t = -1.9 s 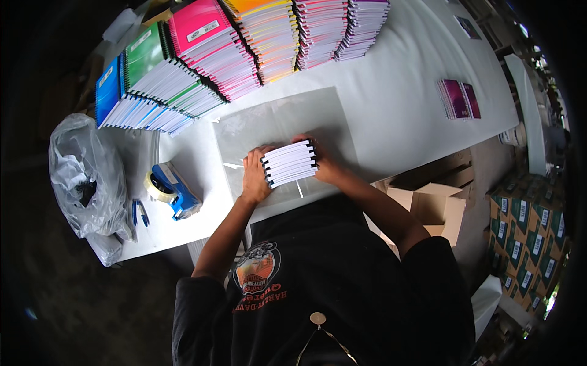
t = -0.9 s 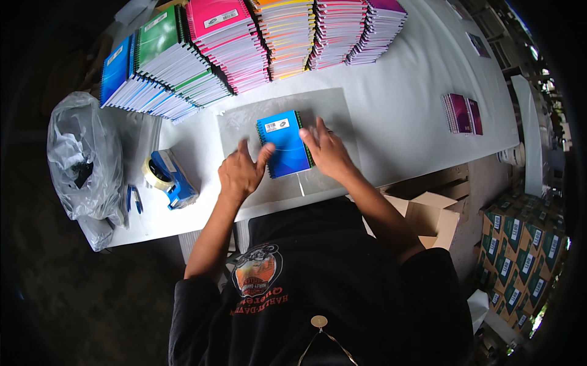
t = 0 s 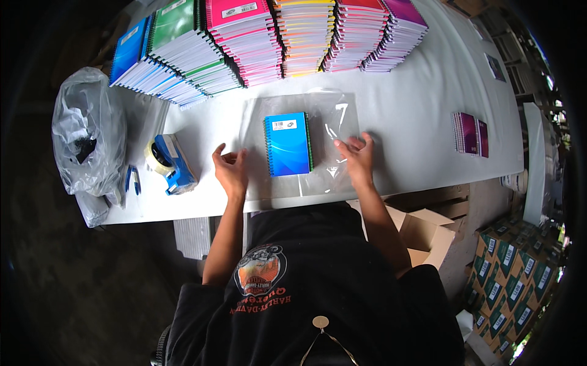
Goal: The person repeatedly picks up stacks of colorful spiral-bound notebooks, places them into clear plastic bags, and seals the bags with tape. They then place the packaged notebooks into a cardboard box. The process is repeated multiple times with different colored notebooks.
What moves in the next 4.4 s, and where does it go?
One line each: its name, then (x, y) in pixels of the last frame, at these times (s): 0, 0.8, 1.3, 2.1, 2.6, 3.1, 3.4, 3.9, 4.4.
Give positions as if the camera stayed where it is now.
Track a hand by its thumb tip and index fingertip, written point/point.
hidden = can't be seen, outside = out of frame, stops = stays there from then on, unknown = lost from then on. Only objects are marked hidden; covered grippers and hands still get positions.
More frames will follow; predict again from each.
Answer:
left hand: (244, 150)/(230, 147) (242, 145)/(240, 146) (250, 146)/(245, 150) (258, 158)/(256, 155) (262, 158)/(260, 164) (291, 158)/(287, 134) (270, 104)/(266, 91) (281, 149)/(275, 120) (304, 208)/(301, 189)
right hand: (338, 141)/(351, 136) (342, 135)/(346, 134) (340, 146)/(345, 136) (338, 143)/(342, 135) (325, 144)/(332, 147) (289, 150)/(296, 154) (284, 153)/(296, 157) (282, 151)/(286, 151) (288, 155)/(292, 157)

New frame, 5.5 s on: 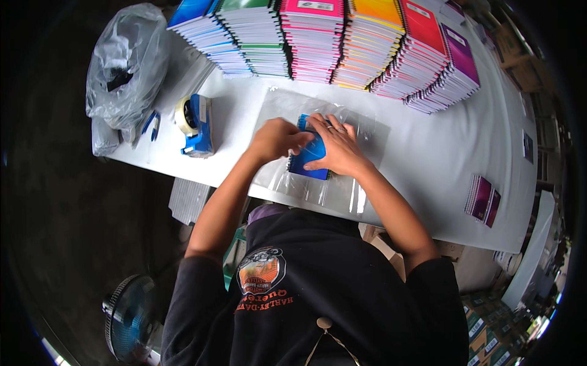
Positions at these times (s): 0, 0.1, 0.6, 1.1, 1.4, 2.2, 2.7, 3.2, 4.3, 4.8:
stack of spiral notebooks: (313, 148) (312, 147) (315, 144) (315, 130) (318, 128) (318, 130) (317, 128) (319, 130) (301, 126) (302, 124)
clear plastic wrapping sheet: (314, 151) (314, 150) (318, 140) (316, 128) (318, 128) (316, 134) (315, 132) (316, 134) (301, 130) (301, 127)
left hand: (303, 137)/(292, 144) (312, 141)/(289, 137) (309, 136)/(298, 110) (322, 156)/(315, 129) (316, 131)/(294, 90) (191, 130)/(194, 138) (194, 131)/(196, 140) (179, 144)/(184, 148) (295, 137)/(288, 107) (237, 106)/(223, 79)
right hand: (310, 168)/(312, 119) (308, 167)/(311, 116) (323, 150)/(345, 125) (325, 129)/(342, 109) (317, 152)/(313, 132) (324, 144)/(324, 133) (325, 142)/(325, 131) (324, 144)/(325, 132) (310, 147)/(321, 97) (318, 169)/(340, 104)

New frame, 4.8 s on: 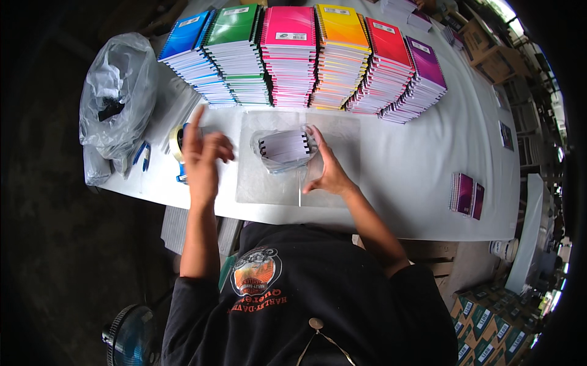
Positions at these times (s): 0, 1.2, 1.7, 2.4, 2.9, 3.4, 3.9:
stack of spiral notebooks: (283, 148) (281, 147) (279, 145) (277, 147) (284, 146) (280, 146) (271, 142)
clear plastic wrapping sheet: (283, 151) (281, 147) (279, 145) (277, 148) (285, 147) (280, 146) (271, 142)
left hand: (223, 135)/(209, 111) (276, 164)/(275, 149) (270, 136)/(248, 108) (259, 166)/(264, 158) (174, 179)/(184, 180) (278, 151)/(288, 167) (248, 167)/(239, 165)
right hand: (302, 188)/(317, 126) (285, 138)/(300, 116) (285, 165)/(277, 146) (285, 160)/(290, 138) (287, 158)/(290, 141) (289, 160)/(290, 142) (276, 164)/(270, 132)

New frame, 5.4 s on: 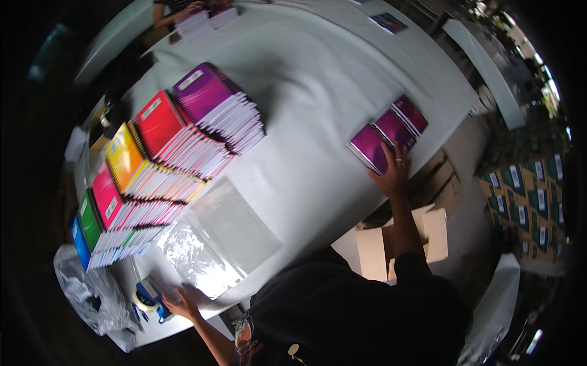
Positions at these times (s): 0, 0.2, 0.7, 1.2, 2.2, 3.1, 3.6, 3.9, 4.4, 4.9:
purple spiral notebooks: (204, 91) (204, 91) (202, 86) (204, 253) (187, 268) (187, 268) hidden hidden hidden hidden
red spiral notebooks: (160, 123) (160, 123) (160, 123) (160, 123) (137, 165) (213, 240) (221, 271) stops
yellow spiral notebooks: (124, 156) (124, 156) (124, 156) (124, 156) (102, 176) (129, 289) (137, 279) (166, 267) (190, 257) (167, 286)
left hand: (177, 288)/(162, 292) (176, 284)/(160, 289) (171, 288)/(159, 294) (239, 274)/(216, 263) (111, 189)/(102, 181) (147, 322)/(129, 316) (152, 307)/(138, 298) (196, 279)/(186, 274) (221, 267)/(200, 252) (120, 223)/(113, 214)
right hand: (371, 171)/(384, 144) (343, 154)/(358, 124) (213, 87)/(220, 75) (217, 252)/(216, 231) (164, 133)/(164, 104) (226, 238)/(232, 231) (214, 238)/(216, 237) (180, 247)/(178, 238) (229, 232)/(227, 212) (151, 217)/(144, 197)

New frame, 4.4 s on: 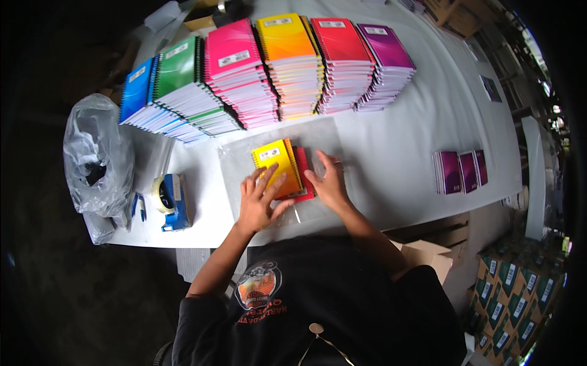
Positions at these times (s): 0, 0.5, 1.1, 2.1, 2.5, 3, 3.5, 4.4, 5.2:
yellow spiral notebooks: (277, 168) (252, 183) (252, 183) (252, 183) (252, 183) (252, 183) hidden hidden hidden
pink spiral notebooks: (232, 48) (232, 48) (298, 172) (298, 172) (298, 172) (298, 172) hidden hidden hidden
green spiral notebook: (176, 67) (176, 67) (177, 64) (276, 176) (276, 176) hidden hidden hidden hidden
green spiral notebook: hidden hidden hidden (185, 68) (211, 105) (279, 172) hidden hidden hidden
blue spiral notebook: (137, 89) (137, 89) (137, 89) (137, 89) (137, 89) (135, 88) (282, 172) (293, 206) (285, 185)
left hand: (287, 198)/(282, 171) (231, 85)/(233, 70) (189, 94)/(174, 70) (240, 149)/(227, 120) (220, 146)/(224, 128) (142, 122)/(129, 96) (284, 193)/(267, 174) (290, 203)/(269, 162) (290, 202)/(282, 204)
right hand: (308, 170)/(318, 150) (307, 97)/(308, 75) (328, 127)/(327, 110) (335, 141)/(332, 125) (347, 146)/(345, 130) (307, 158)/(317, 137) (299, 163)/(315, 156) (301, 215)/(300, 165) (284, 196)/(305, 203)

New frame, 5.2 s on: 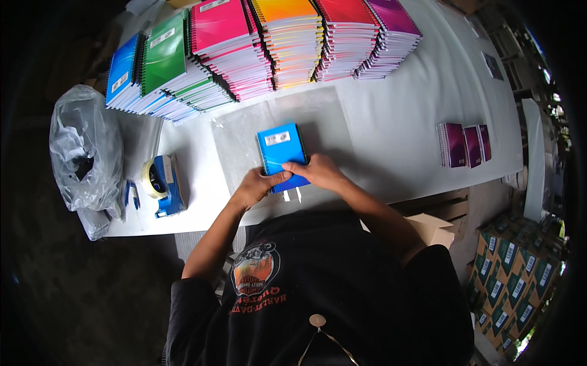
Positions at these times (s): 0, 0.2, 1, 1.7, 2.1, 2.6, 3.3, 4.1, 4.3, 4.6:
left hand: (290, 175)/(281, 178) (288, 169)/(279, 178) (264, 150)/(245, 135) (244, 169)/(228, 154) (252, 163)/(237, 154) (253, 174)/(253, 181) (284, 170)/(279, 167) (263, 118)/(256, 116) (243, 126)/(232, 115) (277, 166)/(269, 138)
right hand: (283, 169)/(305, 175) (283, 162)/(306, 172) (301, 139)/(309, 127) (327, 149)/(334, 139) (335, 128)/(336, 128) (328, 130)/(331, 136) (288, 163)/(291, 166) (274, 168)/(283, 165) (278, 167)/(287, 167) (277, 165)/(283, 164)

